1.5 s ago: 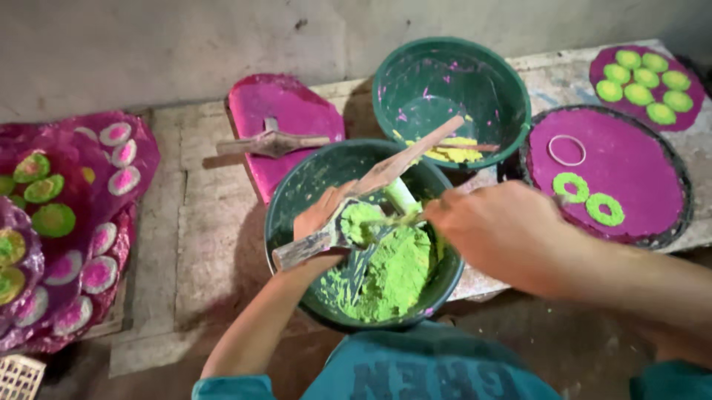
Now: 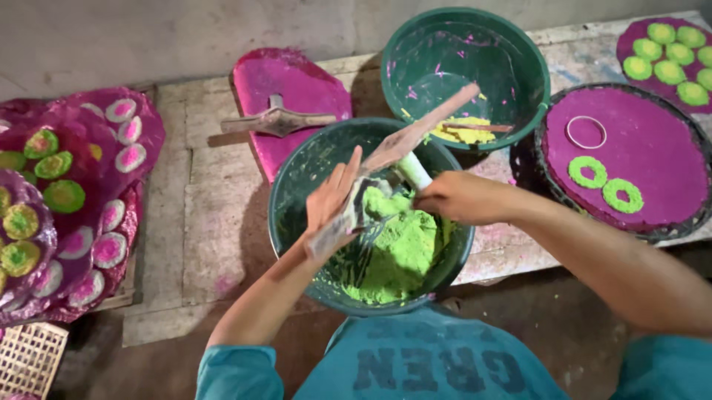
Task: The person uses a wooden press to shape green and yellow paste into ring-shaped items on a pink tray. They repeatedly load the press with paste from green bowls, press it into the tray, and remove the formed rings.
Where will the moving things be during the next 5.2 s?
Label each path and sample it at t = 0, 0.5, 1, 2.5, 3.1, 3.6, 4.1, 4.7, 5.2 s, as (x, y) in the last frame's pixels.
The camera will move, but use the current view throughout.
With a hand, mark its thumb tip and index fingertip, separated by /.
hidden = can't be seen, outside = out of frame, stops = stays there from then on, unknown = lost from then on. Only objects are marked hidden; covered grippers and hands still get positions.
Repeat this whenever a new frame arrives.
wooden press base with brass barrel: (358, 208) (327, 217) (316, 198) (297, 190) (268, 187) (442, 245) (600, 244) (681, 168) outside
wooden press plunger with white piston: (400, 148) (369, 168) (345, 141) (318, 104) (249, 99) (572, 201) (711, 244) outside outside
wooden-handled spatula with green paste: (409, 202) (398, 214) (392, 207) (384, 171) (380, 205) (398, 216) (416, 226) stops
round black tray with pink liner: (623, 161) (623, 161) (623, 161) (623, 161) (623, 161) (623, 161) (623, 161) (623, 161) (595, 174)
left hand: (358, 193)/(349, 154) (357, 219)/(354, 189) (344, 208)/(330, 175) (331, 206)/(328, 181) (313, 193)/(304, 181) (467, 280)/(477, 247) (628, 258)/(623, 232) (607, 153)/(596, 129) (550, 172)/(532, 160)
right hand: (417, 212)/(412, 212) (458, 228)/(436, 205) (436, 224)/(423, 208) (401, 184)/(393, 165) (405, 222)/(396, 201) (622, 185)/(527, 153) outside outside/(693, 215) outside

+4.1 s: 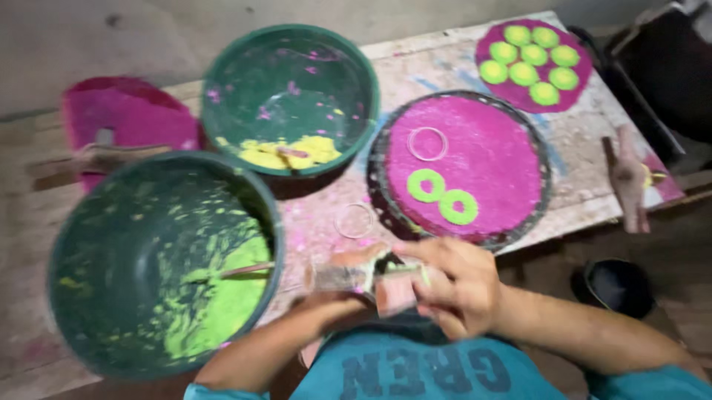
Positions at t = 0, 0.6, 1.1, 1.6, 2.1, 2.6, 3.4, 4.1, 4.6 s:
wooden press base with brass barrel: (367, 278) (497, 168) (578, 158) (573, 145) (560, 141) (478, 179) (446, 154) (443, 146) (513, 175)
wooden press plunger with white piston: (398, 289) (542, 188) (629, 182) (632, 168) (618, 167) (526, 166) (478, 146) (476, 140) (554, 164)
thin white ring mold: (427, 143) (427, 143) (427, 143) (451, 166) (456, 183) (450, 197) stops
round black tray with pink liner: (461, 169) (461, 169) (458, 172) (469, 155) stops
left hand: (392, 290)/(391, 260) (430, 160)/(423, 136) (404, 179)/(391, 167) (441, 200)/(441, 172) (462, 204)/(464, 198) (438, 104)/(475, 82) (400, 105)/(409, 103) (402, 97)/(411, 98) (455, 152)/(454, 129)
right hand: (408, 308)/(411, 285) (530, 258)/(516, 214) (573, 231)/(566, 193) (564, 222)/(561, 183) (563, 222)/(551, 185) (553, 201)/(509, 228) (514, 161)/(513, 197) (501, 152)/(497, 178) (593, 171)/(558, 207)

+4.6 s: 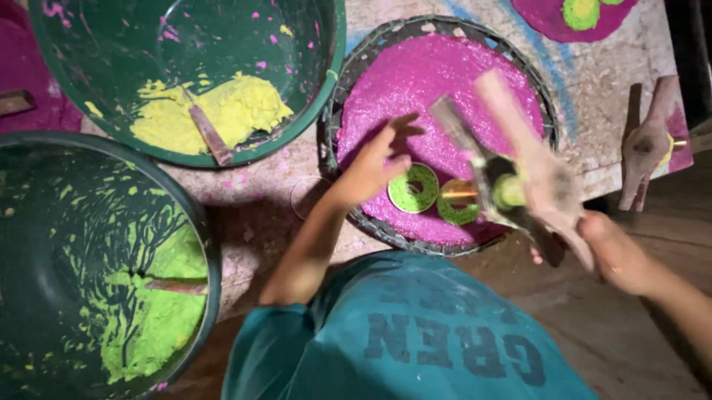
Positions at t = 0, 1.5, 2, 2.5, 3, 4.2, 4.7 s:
wooden press base with brass barrel: (489, 187) (543, 180) (428, 212) (391, 201) (388, 184) (553, 175) (549, 177)
wooden press plunger with white piston: (545, 183) (610, 200) (473, 189) (426, 184) (416, 167) (599, 182) (593, 185)
thin white ring mold: (413, 188) (409, 181) (402, 188) (394, 197) (394, 197) (404, 130) (404, 146)
round black tray with pink liner: (441, 136) (447, 135) (439, 134) (439, 134) (439, 134) (455, 143) (449, 139)
left hand: (416, 159)/(421, 116) (396, 215)/(402, 207) (338, 116)/(413, 92) (305, 114)/(334, 129) (302, 93)/(328, 114) (390, 152)/(379, 95) (393, 175)/(397, 168)
right hand: (590, 219)/(534, 235) (634, 250)/(534, 218) (509, 205)/(470, 225) (463, 198)/(464, 231) (448, 186)/(455, 199) (627, 227)/(544, 208) (619, 229)/(544, 204)

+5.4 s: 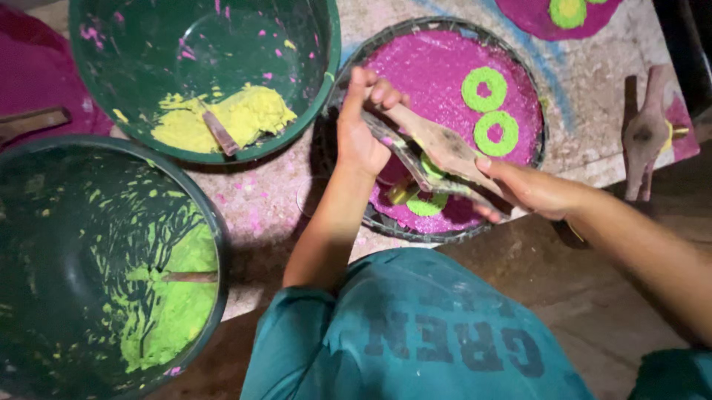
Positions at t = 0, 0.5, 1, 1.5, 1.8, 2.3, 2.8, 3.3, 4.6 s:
wooden press base with brass barrel: (423, 174) (397, 168) (387, 158) (502, 144) (554, 163) (525, 182) (413, 383) (259, 300) (20, 370)
wooden press plunger with white piston: (447, 149) (416, 144) (403, 137) (530, 136) (588, 155) (557, 171) outside outside outside
wooden-handled spatula with green paste: (180, 277) (180, 277) (180, 277) (180, 277) (180, 277) (180, 277) (180, 277) (180, 277) (222, 222)
thin white ring mold: (392, 157) (389, 167) (389, 167) (395, 166) (397, 165) (423, 121) stops
left hand: (349, 73)/(368, 76) (319, 86)/(330, 103) (312, 74)/(323, 97) (407, 173)/(387, 111) (401, 191)/(387, 130) (480, 203)/(511, 143) (431, 368)/(450, 355) (283, 335)/(302, 310) (47, 354)/(6, 340)
right hand: (480, 160)/(474, 202) (449, 150)/(467, 184) (438, 147)/(444, 162) (562, 162)/(533, 193) (602, 208)/(547, 191) (547, 245)/(540, 236) outside outside (237, 253)/(231, 238)

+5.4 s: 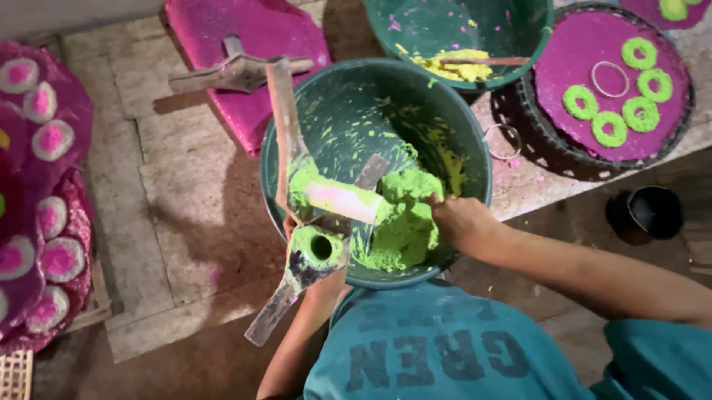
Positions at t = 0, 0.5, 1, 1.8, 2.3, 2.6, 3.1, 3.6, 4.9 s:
wooden press base with brass barrel: (318, 249) (312, 246) (307, 238) (344, 214) (344, 195) (314, 205) (324, 199) (339, 188) (321, 149)
wooden press plunger with white piston: (303, 189) (294, 185) (292, 176) (400, 174) (401, 142) (355, 140) (360, 124) (379, 120) (340, 72)
wooden-handled spatula with green paste: (428, 198) (428, 165) (427, 140) (394, 220) (386, 194) (409, 189) (423, 163) (384, 177) (379, 173)
left hand: (347, 227)/(310, 205) (342, 228)/(315, 209) (333, 224)/(310, 204) (365, 221)/(367, 184) (383, 220)/(381, 182) (355, 198)/(342, 163) (351, 183)/(331, 129) (368, 176)/(351, 130) (347, 161)/(297, 101)
right hand: (443, 213)/(439, 193) (446, 179)/(443, 169) (443, 158)/(442, 157) (438, 246)/(408, 221) (438, 219)/(429, 208) (498, 231)/(475, 201) (513, 221)/(493, 194) (457, 218)/(445, 198) (424, 198)/(411, 172)

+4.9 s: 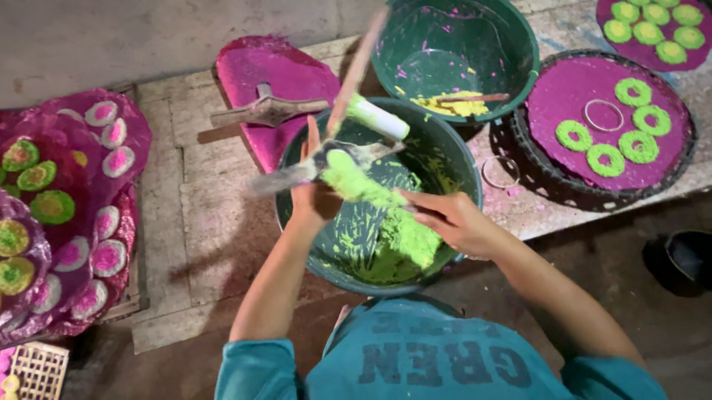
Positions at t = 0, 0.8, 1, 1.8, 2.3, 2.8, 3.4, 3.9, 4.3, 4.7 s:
wooden press base with brass barrel: (332, 164) (383, 183) (385, 185) (698, 202) (698, 126) outside outside (655, 83) (659, 75) (646, 89)
wooden press plunger with white piston: (347, 102) (389, 107) (410, 108) outside outside outside outside (683, 74) (685, 67) (673, 78)
wooden-handled spatula with green paste: (395, 202) (405, 221) (452, 213) stops
thin white ring mold: (604, 116) (604, 116) (604, 116) (604, 116) (604, 116) (626, 113) stops
left hand: (353, 175)/(313, 126) (409, 191)/(369, 136) (415, 209)/(405, 179) outside (710, 157)/(701, 134) (637, 124)/(643, 116) (666, 21)/outside (595, 39)/(607, 42) (602, 38)/(614, 40) (600, 39)/(609, 44)
right hand: (424, 211)/(413, 189) (403, 211)/(428, 230) (525, 189)/(554, 176) outside outside outside outside outside outside (706, 88)/(706, 123)

